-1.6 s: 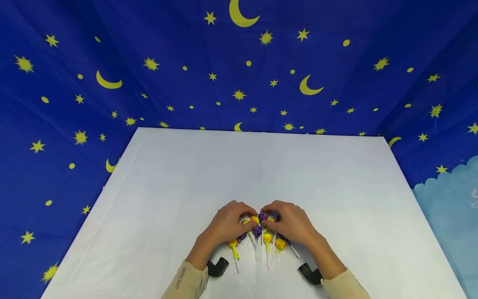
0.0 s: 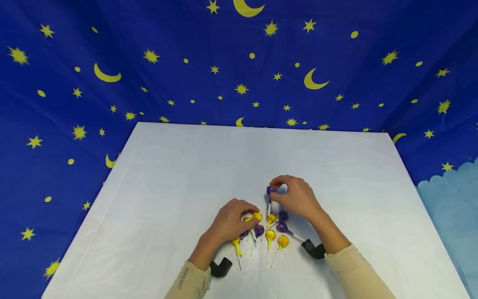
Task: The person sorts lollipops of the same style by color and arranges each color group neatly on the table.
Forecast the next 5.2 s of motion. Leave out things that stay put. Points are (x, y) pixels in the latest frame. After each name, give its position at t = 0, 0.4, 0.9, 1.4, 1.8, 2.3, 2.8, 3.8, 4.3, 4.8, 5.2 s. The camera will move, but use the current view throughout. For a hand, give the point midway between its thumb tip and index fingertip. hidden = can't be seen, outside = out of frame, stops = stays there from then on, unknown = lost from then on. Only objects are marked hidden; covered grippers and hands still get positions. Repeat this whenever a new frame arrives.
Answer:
purple lollipop: (271, 191) (274, 186) (275, 178) (274, 171) (273, 167) (269, 160) (269, 155) stops
right hand: (269, 190) (271, 186) (272, 178) (271, 171) (270, 167) (267, 160) (267, 154) (265, 151) (264, 150) (264, 147) (265, 145)

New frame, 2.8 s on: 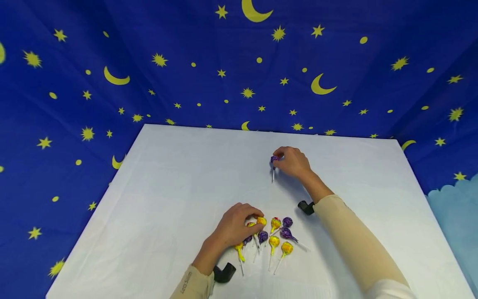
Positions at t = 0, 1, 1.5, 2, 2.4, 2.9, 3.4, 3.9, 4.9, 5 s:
right hand: (272, 159) (271, 155) (269, 154) (270, 151) (270, 150) (271, 158) (268, 171) (273, 182) (280, 194) (282, 197)

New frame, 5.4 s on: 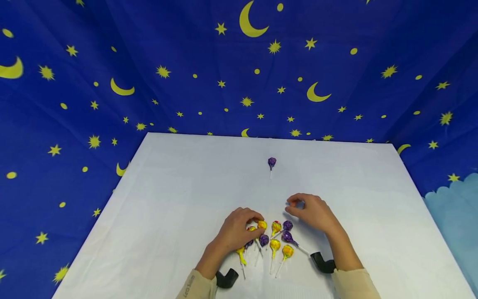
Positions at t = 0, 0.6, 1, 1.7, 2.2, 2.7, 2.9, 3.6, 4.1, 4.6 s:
yellow lollipop: (262, 225) (262, 225) (262, 225) (261, 219) (264, 211) (268, 203) (267, 201) (269, 190) (272, 184) (272, 181)
left hand: (263, 226) (263, 226) (263, 226) (262, 221) (264, 213) (268, 204) (267, 202) (269, 191) (271, 185) (271, 182)
right hand: (285, 207) (287, 217) (285, 224) stops

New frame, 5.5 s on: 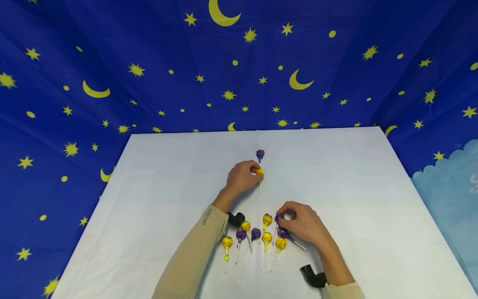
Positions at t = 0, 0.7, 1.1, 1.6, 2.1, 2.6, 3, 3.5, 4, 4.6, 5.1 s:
left hand: (260, 172) (257, 169) (255, 174) (253, 182) (250, 192) (244, 206) (245, 214) (246, 220) (247, 227) stops

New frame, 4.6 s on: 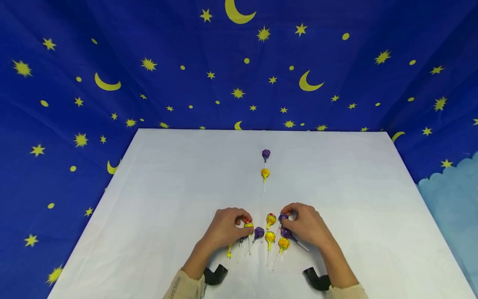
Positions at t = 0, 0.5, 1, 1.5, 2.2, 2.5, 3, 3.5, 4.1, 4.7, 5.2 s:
purple lollipop: (283, 218) (283, 210) (281, 201) (282, 194) (283, 185) (284, 180) (282, 173) (281, 169) (280, 164) (278, 161) (276, 157)
right hand: (281, 219) (281, 211) (279, 201) (280, 194) (280, 184) (281, 180) (279, 173) (279, 168) (278, 163) (276, 159) (274, 156)

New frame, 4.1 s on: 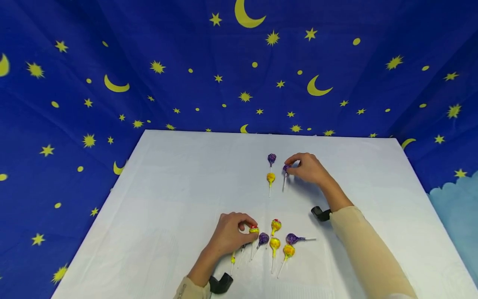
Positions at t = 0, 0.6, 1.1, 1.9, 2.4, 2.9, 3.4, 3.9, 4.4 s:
purple lollipop: (286, 169) (285, 165) (282, 161) (280, 159) stops
right hand: (285, 167) (282, 163) (280, 160) (279, 157) (278, 157) (279, 155) (280, 157) (281, 161) (279, 167)

